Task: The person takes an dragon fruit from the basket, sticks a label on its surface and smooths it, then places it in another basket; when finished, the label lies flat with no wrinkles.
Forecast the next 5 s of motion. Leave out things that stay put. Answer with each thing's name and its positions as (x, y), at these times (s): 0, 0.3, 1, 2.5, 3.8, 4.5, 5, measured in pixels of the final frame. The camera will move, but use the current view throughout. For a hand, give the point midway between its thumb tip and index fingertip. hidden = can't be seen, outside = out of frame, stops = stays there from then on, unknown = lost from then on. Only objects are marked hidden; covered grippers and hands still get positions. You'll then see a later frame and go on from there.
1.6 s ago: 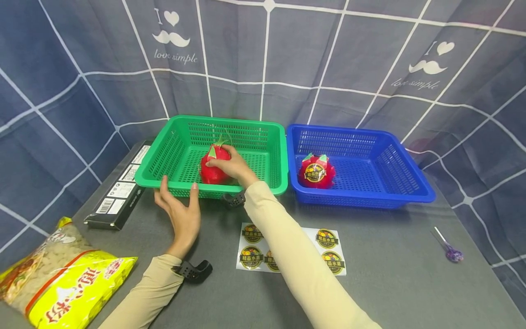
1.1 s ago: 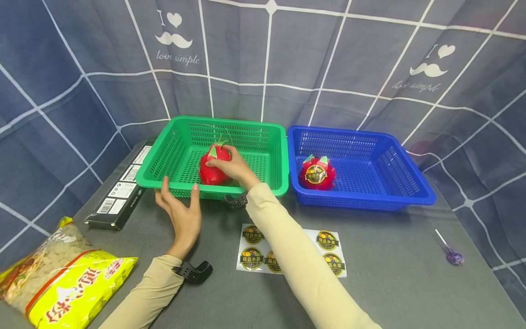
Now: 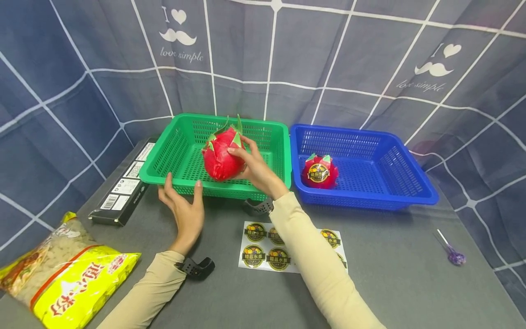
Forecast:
red dragon fruit: (224, 155) (229, 159) (266, 188) (282, 288) stops
right hand: (230, 142) (240, 146) (278, 178) (290, 286) (293, 276) (330, 242) (340, 232)

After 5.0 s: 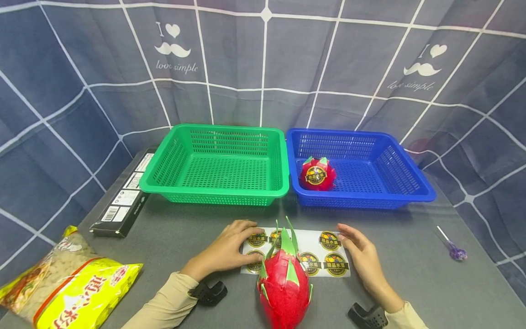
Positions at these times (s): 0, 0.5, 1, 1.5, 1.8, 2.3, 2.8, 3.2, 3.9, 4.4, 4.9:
round black and gold label sticker: (330, 240) (330, 240) (329, 241) (327, 243) (328, 244) (327, 243) (323, 245) (321, 249) (320, 256) (321, 264) (327, 262)
left hand: (261, 247) (261, 253) (261, 253) (261, 253) (261, 253) (262, 253) (261, 253) (261, 253) (263, 238) (275, 247) (284, 263)
right hand: (339, 233) (339, 237) (335, 240) (334, 244) (331, 246) (334, 243) (335, 244) (323, 250) (316, 257) (314, 264) (318, 260)

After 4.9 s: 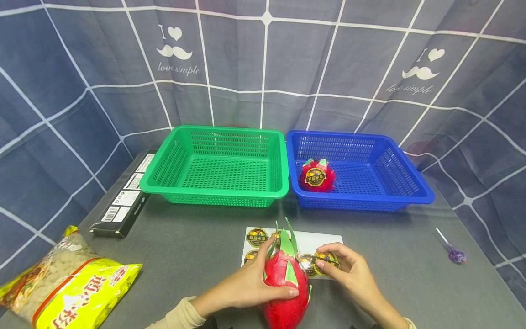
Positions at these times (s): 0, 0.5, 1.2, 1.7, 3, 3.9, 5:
red dragon fruit: (285, 290) (283, 280) (267, 241) (262, 237) (260, 236) (258, 232) (261, 230)
round black and gold label sticker: (326, 262) (326, 262) (321, 257) (289, 246) (275, 255) (273, 243) (277, 241)
left hand: (283, 263) (277, 252) (256, 223) (251, 217) (249, 219) stops
right hand: (317, 261) (318, 259) (312, 253) (277, 242) (260, 253) (271, 231) (266, 230)

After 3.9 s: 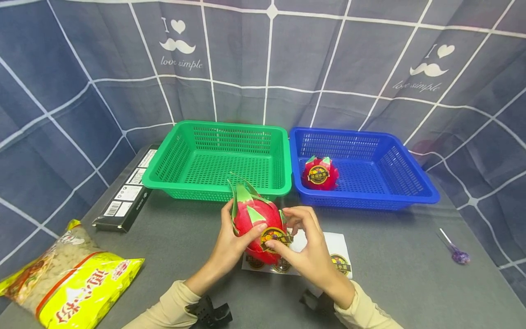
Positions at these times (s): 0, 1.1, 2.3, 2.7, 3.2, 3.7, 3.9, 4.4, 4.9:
red dragon fruit: (260, 229) (263, 228) (262, 228) (268, 236) (275, 249) stops
round black and gold label sticker: (275, 241) (279, 239) (276, 239) (279, 249) (287, 265) stops
left hand: (247, 213) (249, 217) (249, 217) (257, 222) (267, 230) stops
right hand: (273, 229) (268, 227) (278, 218) (278, 220) (277, 232) stops

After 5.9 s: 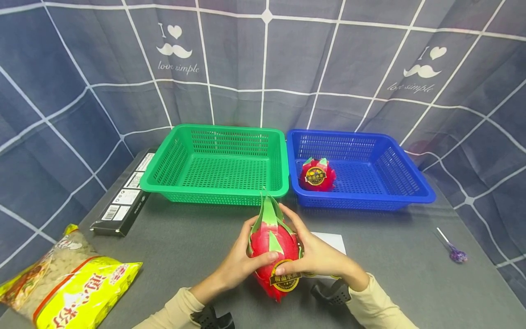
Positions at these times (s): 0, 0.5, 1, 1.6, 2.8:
red dragon fruit: (275, 259) (277, 263) (293, 244) (361, 177) (353, 178)
round black and gold label sticker: (284, 276) (287, 283) (304, 268) (371, 190) (358, 187)
left hand: (269, 237) (272, 241) (272, 237) (275, 252) (276, 256)
right hand: (276, 238) (273, 251) (292, 234) (371, 163) (351, 169)

